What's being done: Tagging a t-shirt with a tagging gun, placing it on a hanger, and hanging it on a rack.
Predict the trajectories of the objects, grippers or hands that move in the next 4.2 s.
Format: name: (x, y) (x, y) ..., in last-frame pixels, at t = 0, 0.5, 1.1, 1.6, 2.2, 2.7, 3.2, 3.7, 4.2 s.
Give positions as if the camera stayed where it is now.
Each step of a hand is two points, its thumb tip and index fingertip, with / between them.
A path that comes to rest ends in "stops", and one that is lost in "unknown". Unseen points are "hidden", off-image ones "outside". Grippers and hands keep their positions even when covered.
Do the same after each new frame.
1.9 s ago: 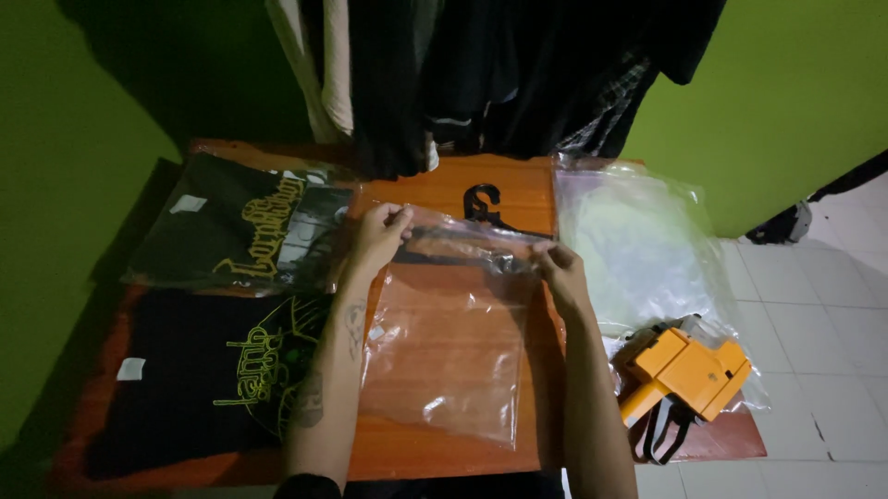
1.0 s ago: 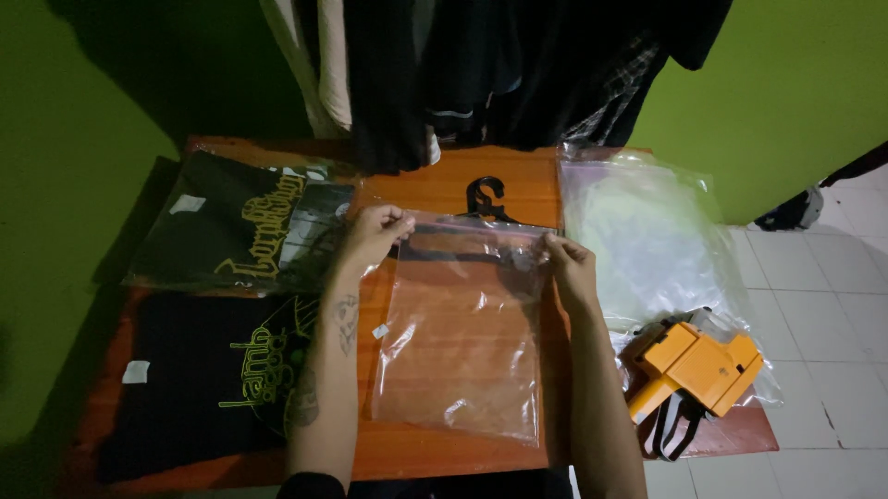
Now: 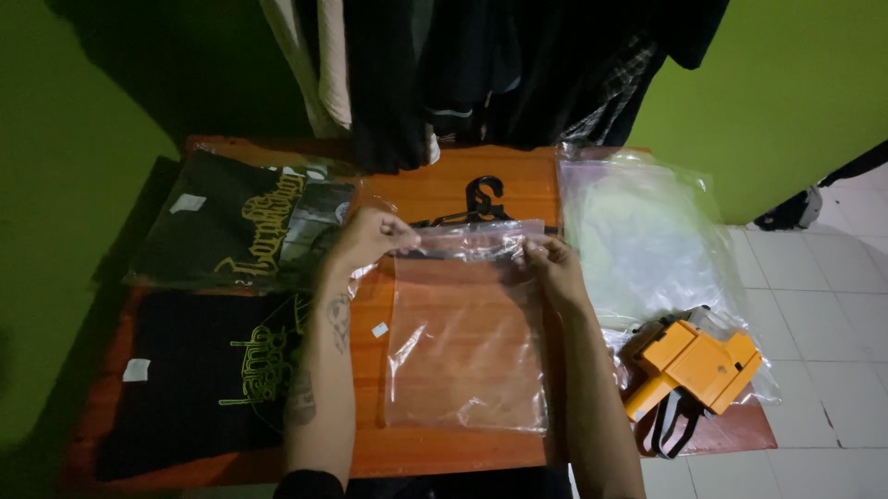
clear plastic zip bag: (466, 327) (468, 328) (466, 333) (463, 337) (462, 338) (451, 336) (445, 335) (439, 338) (437, 337)
left hand: (410, 236)/(412, 235) (410, 242)/(415, 233) (411, 234)/(409, 230) (416, 245)/(417, 239) (430, 246)/(425, 240) (429, 236)/(424, 233) stops
right hand: (527, 245)/(523, 246) (526, 245)/(522, 244) (525, 243)/(520, 250) (522, 247)/(513, 250) (527, 243)/(515, 248) (524, 247)/(519, 255) (530, 245)/(517, 253) (524, 245)/(522, 235) (507, 257)/(504, 249)

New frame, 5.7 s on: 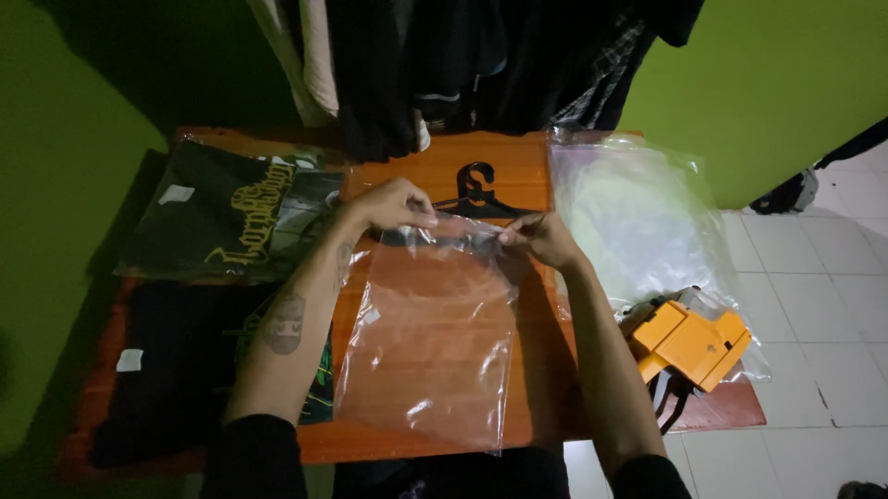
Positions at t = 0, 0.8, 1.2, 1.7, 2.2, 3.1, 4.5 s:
left hand: (433, 228)/(430, 222) (416, 221)/(415, 213) (413, 228)/(420, 215) (417, 227)/(417, 222) (424, 237)/(423, 229) (432, 236)/(433, 229) (409, 237)/(401, 214)

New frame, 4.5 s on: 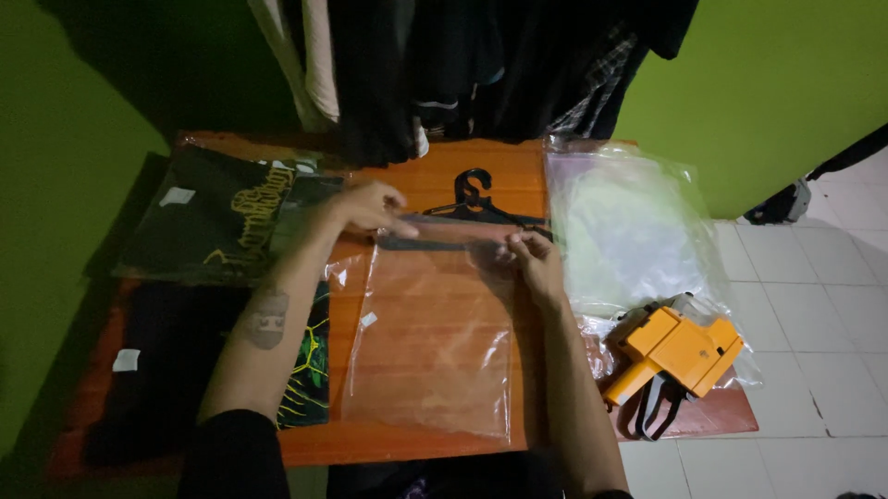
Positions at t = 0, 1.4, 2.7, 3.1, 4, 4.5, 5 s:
clear plastic zip bag: (434, 327) (428, 331) (431, 345) (430, 350) (464, 335) (450, 309) (469, 250)
left hand: (411, 238)/(404, 215) (440, 236)/(442, 229) (455, 245)/(455, 239) (461, 250)/(462, 244) (424, 240)/(420, 233) (411, 211)/(409, 210) (441, 148)/(444, 151)
right hand: (512, 238)/(507, 243) (503, 242)/(498, 243) (484, 248)/(482, 246) (486, 246)/(483, 246) (511, 247)/(513, 247) (530, 240)/(527, 225) (555, 238)/(542, 232)

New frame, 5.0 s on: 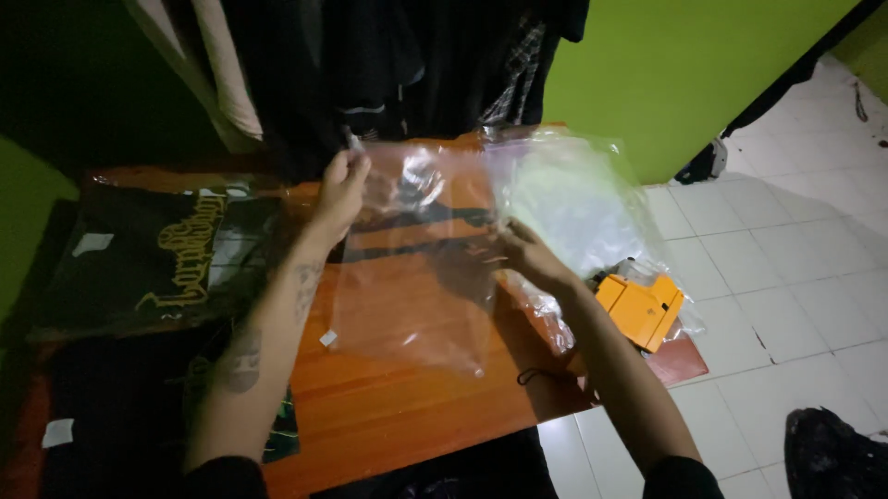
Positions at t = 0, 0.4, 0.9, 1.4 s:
clear plastic zip bag: (415, 256) (497, 197) (541, 211) (550, 209)
left hand: (370, 157)/(374, 160) (442, 113)/(440, 115) (521, 230)/(516, 179) (536, 274)/(537, 230)
right hand: (496, 232)/(483, 228) (567, 223)/(569, 197) (589, 228)/(606, 199) (557, 278)/(555, 246)

